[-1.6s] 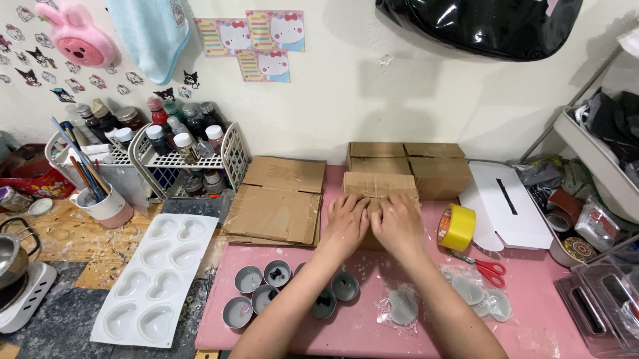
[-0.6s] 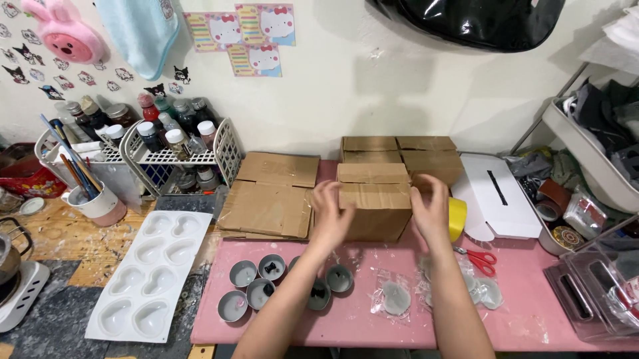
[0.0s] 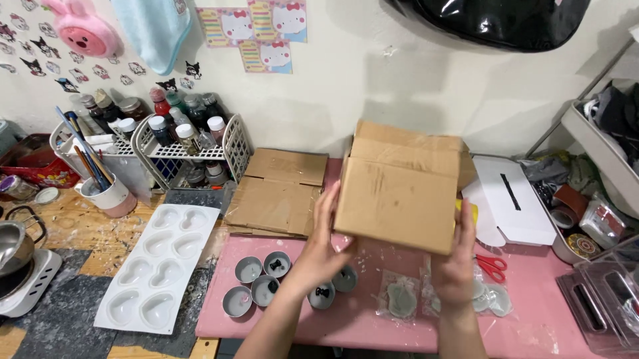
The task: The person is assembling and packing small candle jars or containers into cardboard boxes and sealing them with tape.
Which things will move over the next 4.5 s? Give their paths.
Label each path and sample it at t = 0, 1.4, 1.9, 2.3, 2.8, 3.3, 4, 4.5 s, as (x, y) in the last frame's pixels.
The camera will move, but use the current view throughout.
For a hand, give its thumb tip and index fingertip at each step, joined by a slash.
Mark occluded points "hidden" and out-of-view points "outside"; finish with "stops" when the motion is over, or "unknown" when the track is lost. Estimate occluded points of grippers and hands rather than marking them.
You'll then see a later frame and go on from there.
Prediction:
small brown cardboard box: (399, 189) (371, 221) (375, 219) (373, 221) (377, 222) (374, 225) (371, 227) (367, 226)
left hand: (360, 243)/(336, 186) (332, 206)/(332, 217) (348, 225)/(334, 213) (353, 231)/(360, 226) (338, 225)/(354, 207) (361, 255)/(362, 232) (375, 255)/(355, 223) (361, 256)/(327, 192)
right hand: (435, 258)/(458, 204) (394, 214)/(403, 201) (374, 210)/(407, 191) (379, 220)/(404, 196) (389, 202)/(402, 202) (404, 209)/(425, 188) (397, 223)/(407, 220) (400, 222)/(410, 221)

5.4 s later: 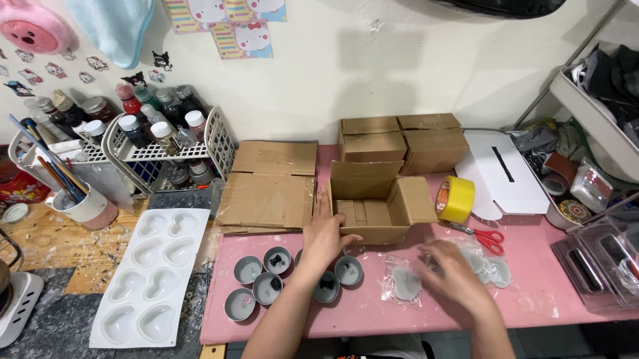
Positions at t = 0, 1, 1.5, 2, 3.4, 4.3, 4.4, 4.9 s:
gray lids in clear plastic wrap: (404, 283) (401, 212) (377, 212) (375, 214) hidden (376, 211) stops
small gray candle jar: (347, 270) (347, 270) (347, 270) (347, 270) (350, 204) (343, 203) stops
small gray candle jar with black bow: (326, 286) (326, 286) (326, 286) (326, 286) (326, 286) (326, 286) (326, 286) (348, 287)
right hand: (420, 267)/(424, 247) (415, 210)/(415, 195) (377, 196)/(365, 191) (374, 196)/(370, 191) (353, 216)/(359, 198) (366, 255)/(360, 252) (355, 296)/(342, 268) (356, 307)/(337, 270)

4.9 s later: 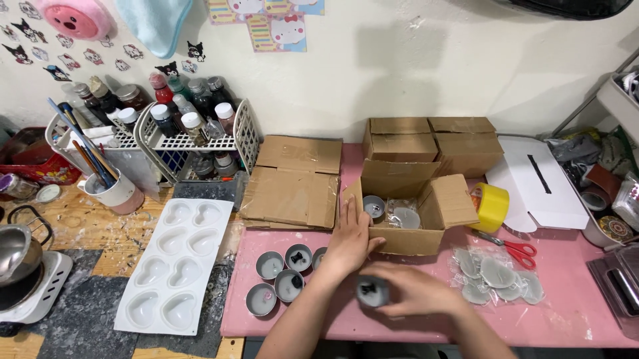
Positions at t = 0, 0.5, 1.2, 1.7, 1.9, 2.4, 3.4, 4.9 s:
small gray candle jar with black bow: (371, 291) (403, 215) (382, 215) (379, 219) (377, 219) (377, 219) hidden hidden
left hand: (384, 241)/(365, 218) (383, 243)/(365, 217) (384, 241)/(364, 218) (384, 240)/(365, 216) (386, 242)/(367, 217) (367, 209)/(336, 194) (406, 238)/(391, 216) (382, 214)/(370, 189)
right hand: (379, 312)/(361, 273) (408, 228)/(394, 204) (381, 228)/(387, 208) (385, 213)/(385, 211) (407, 195)/(407, 186) (470, 203)/(489, 185) (427, 223)/(422, 201) (432, 212)/(432, 192)

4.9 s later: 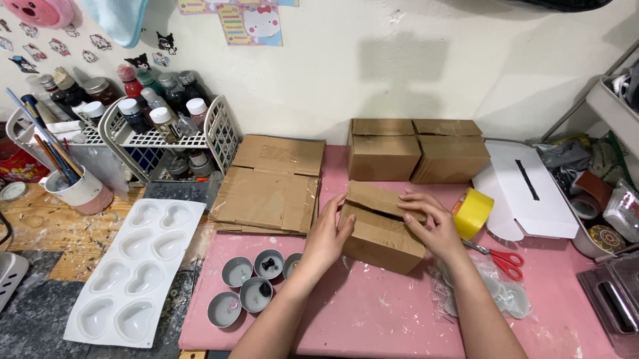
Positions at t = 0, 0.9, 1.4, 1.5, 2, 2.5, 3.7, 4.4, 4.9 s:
small brown cardboard box: (384, 225) (376, 213) (374, 204) stops
yellow packing tape roll: (471, 213) (471, 215) (463, 208) (468, 214) (439, 253) (428, 264) (463, 281) (452, 228) (436, 244)
strip of clear tape: hidden hidden hidden hidden hidden hidden (410, 250) (401, 231) (394, 235)
left hand: (354, 219)/(343, 192) (374, 231)/(354, 200) (379, 234)/(369, 204) (385, 238)/(377, 207) (407, 275)/(403, 231) (399, 268)/(394, 258) (396, 249)/(391, 243) (378, 228)/(376, 232) (377, 228)/(373, 231)
right hand: (408, 218)/(408, 196) (466, 207)/(497, 197) (502, 200)/(497, 193) (514, 202)/(503, 195) (463, 218)/(456, 216) (445, 225)/(437, 225) (510, 267)/(505, 268) (477, 208)/(479, 196) (524, 252)/(527, 246)

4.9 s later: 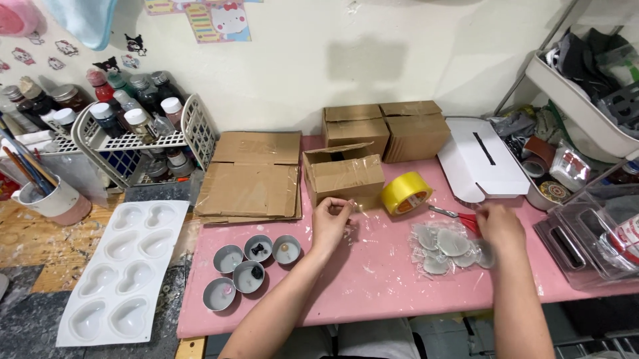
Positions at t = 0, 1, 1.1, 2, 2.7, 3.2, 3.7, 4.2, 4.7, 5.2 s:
red-handled scissors: (461, 217) (482, 209) (474, 207) (393, 241) (387, 234) (410, 246) (380, 262) (378, 267) stops
strip of clear tape: (367, 206) (368, 214) (366, 213) (367, 210) (365, 212) (333, 218) (334, 219) (335, 219) (335, 219) (350, 217)
left hand: (351, 201)/(348, 205) (356, 210)/(353, 213) (355, 209)/(353, 212) (357, 209)/(353, 211) (353, 207)/(352, 209) (327, 199)/(328, 202) (329, 199)/(330, 203) (330, 200)/(330, 202) (334, 200)/(333, 201) (350, 200)/(348, 200)
right hand: (480, 211)/(482, 206) (502, 225)/(501, 211) (496, 221)/(495, 210) (402, 240)/(401, 278) (395, 230)/(398, 263) (416, 257)/(429, 278) (391, 278)/(407, 272) (438, 207)/(432, 202) (442, 193)/(454, 196) (415, 179)/(398, 179)

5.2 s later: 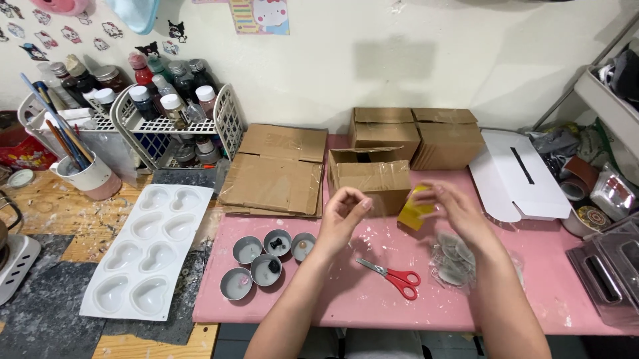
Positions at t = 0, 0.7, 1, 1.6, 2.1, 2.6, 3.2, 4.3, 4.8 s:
small brown cardboard box: (368, 182) (362, 179) (358, 184) (359, 186) stops
strip of clear tape: (365, 219) (360, 171) (359, 162) (357, 165) (364, 169) (362, 163) (358, 166) (355, 167) (349, 169)
left hand: (367, 203)/(365, 202) (354, 155)/(354, 158) (351, 149)/(353, 151) (342, 150)/(347, 152) (353, 150)/(355, 152) (347, 151)/(343, 154) (342, 163)/(336, 162) (341, 168)/(335, 161) (342, 182)/(340, 164)
right hand: (437, 187)/(419, 186) (373, 174)/(384, 157) (376, 173)/(379, 165) (374, 158)/(365, 168) (380, 158)/(377, 158) (381, 153)/(380, 156) (371, 168)/(383, 157) (373, 174)/(372, 168) (361, 190)/(358, 176)

